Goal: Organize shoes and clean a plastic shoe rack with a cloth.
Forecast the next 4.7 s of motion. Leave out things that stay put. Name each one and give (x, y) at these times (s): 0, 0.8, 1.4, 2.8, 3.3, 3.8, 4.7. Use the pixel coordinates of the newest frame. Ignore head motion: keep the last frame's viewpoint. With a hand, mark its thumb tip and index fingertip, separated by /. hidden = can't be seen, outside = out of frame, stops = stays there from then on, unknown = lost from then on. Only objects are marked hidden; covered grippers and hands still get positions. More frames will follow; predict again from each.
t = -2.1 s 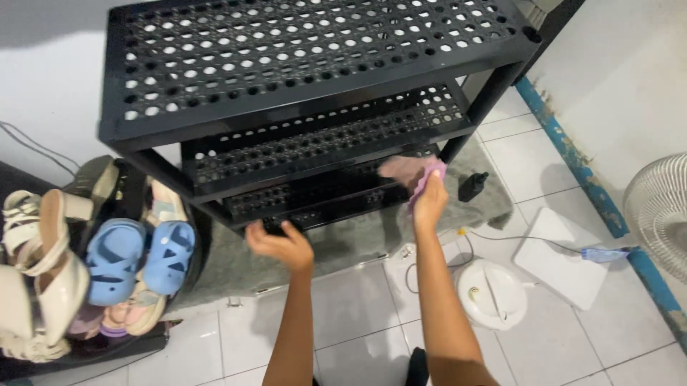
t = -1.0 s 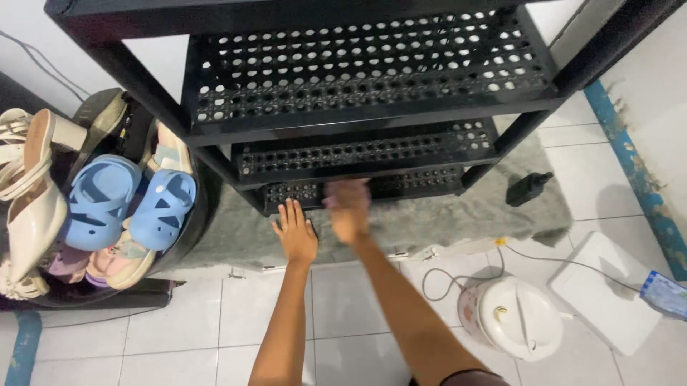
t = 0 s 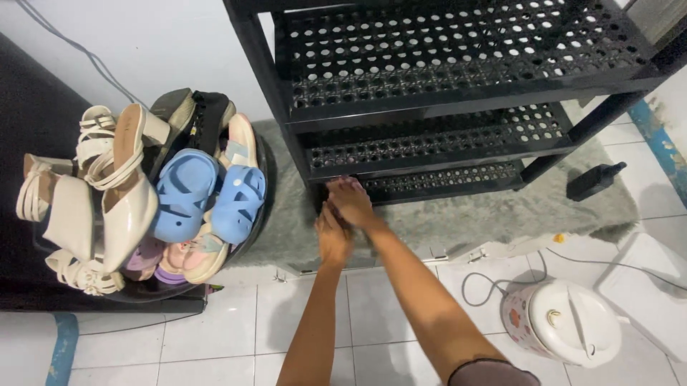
pink cleaning cloth: (342, 184) (389, 185) (420, 177) (550, 182) stops
cream pointed-toe heeled mule: (62, 206) (62, 206) (62, 206) (62, 206) (62, 206) (62, 206) (47, 169)
left hand: (345, 222)/(325, 201) (348, 232)/(334, 198) (409, 209)/(413, 179) (514, 148)/(502, 120) (237, 239)/(214, 208) outside (53, 196)/(17, 186)
right hand: (333, 199)/(333, 183) (396, 189)/(401, 176) (416, 182)/(418, 172) (548, 143)/(508, 120) (192, 215)/(173, 197) (114, 180)/(57, 214) (37, 189)/(33, 158)

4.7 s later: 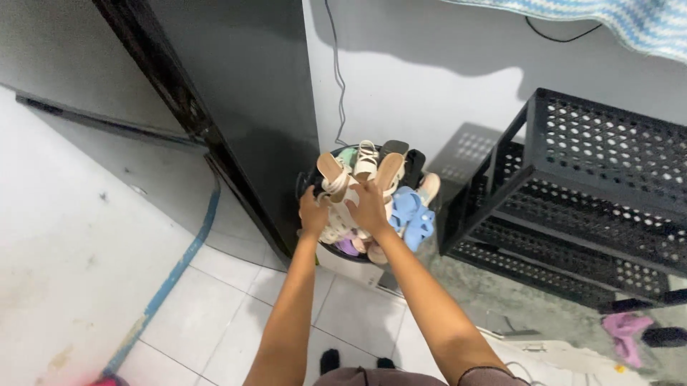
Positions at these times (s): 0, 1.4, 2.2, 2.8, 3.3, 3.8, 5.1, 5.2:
pink cleaning cloth: (626, 333) (626, 333) (610, 332) (663, 330) (662, 303) (622, 308) (630, 298) (646, 315)
cream pointed-toe heeled mule: (337, 187) (520, 310) (556, 340) (567, 358) (583, 337) (584, 312) (559, 316) (552, 301)
left hand: (327, 199)/(311, 184) (528, 283)/(539, 289) (556, 321)/(570, 342) (578, 327)/(593, 347) (589, 317)/(598, 315) (570, 299)/(580, 289) (547, 296)/(572, 317) (536, 283)/(569, 306)
right hand: (347, 203)/(352, 187) (571, 332)/(564, 326) (590, 335)/(596, 328) (627, 340)/(637, 321) (664, 323)/(683, 304) (582, 320)/(612, 298) outside/(660, 280) outside/(682, 302)

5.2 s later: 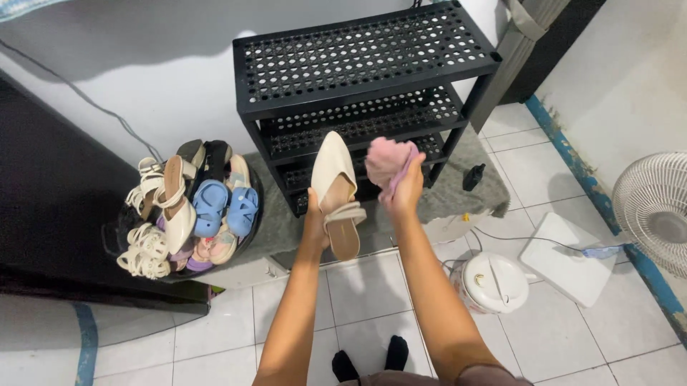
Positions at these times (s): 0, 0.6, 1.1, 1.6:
pink cleaning cloth: (389, 164) (358, 188) (368, 192) (394, 244)
cream pointed-toe heeled mule: (336, 194) (334, 190) (329, 202) (357, 190)
left hand: (307, 189)/(347, 190) (305, 187)/(337, 178) (302, 202)/(329, 185) (338, 196)/(350, 181)
right hand: (423, 155)/(401, 141) (398, 185)/(389, 183) (385, 197)/(387, 200) (399, 208)/(395, 225)

